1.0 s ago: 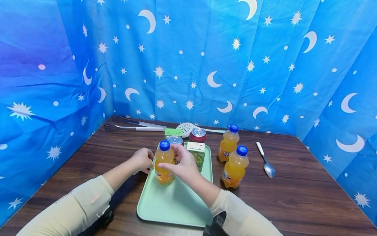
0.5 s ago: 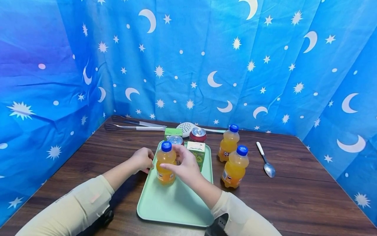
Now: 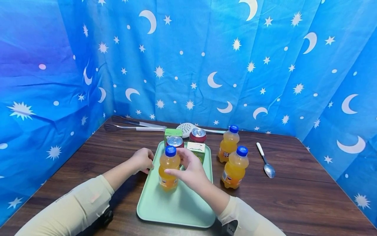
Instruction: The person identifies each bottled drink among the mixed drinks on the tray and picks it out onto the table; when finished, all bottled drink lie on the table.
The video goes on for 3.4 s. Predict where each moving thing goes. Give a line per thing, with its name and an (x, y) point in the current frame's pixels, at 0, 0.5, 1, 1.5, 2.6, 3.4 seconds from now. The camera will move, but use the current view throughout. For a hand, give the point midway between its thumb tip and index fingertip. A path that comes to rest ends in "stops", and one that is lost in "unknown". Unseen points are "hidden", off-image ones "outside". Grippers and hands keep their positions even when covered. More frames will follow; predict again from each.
orange soda bottle with blue cap: (169, 170) (175, 173) (180, 177) (189, 179) (212, 185) (232, 193)
right hand: (172, 158) (178, 161) (185, 165) (194, 167) (219, 175) (241, 183)

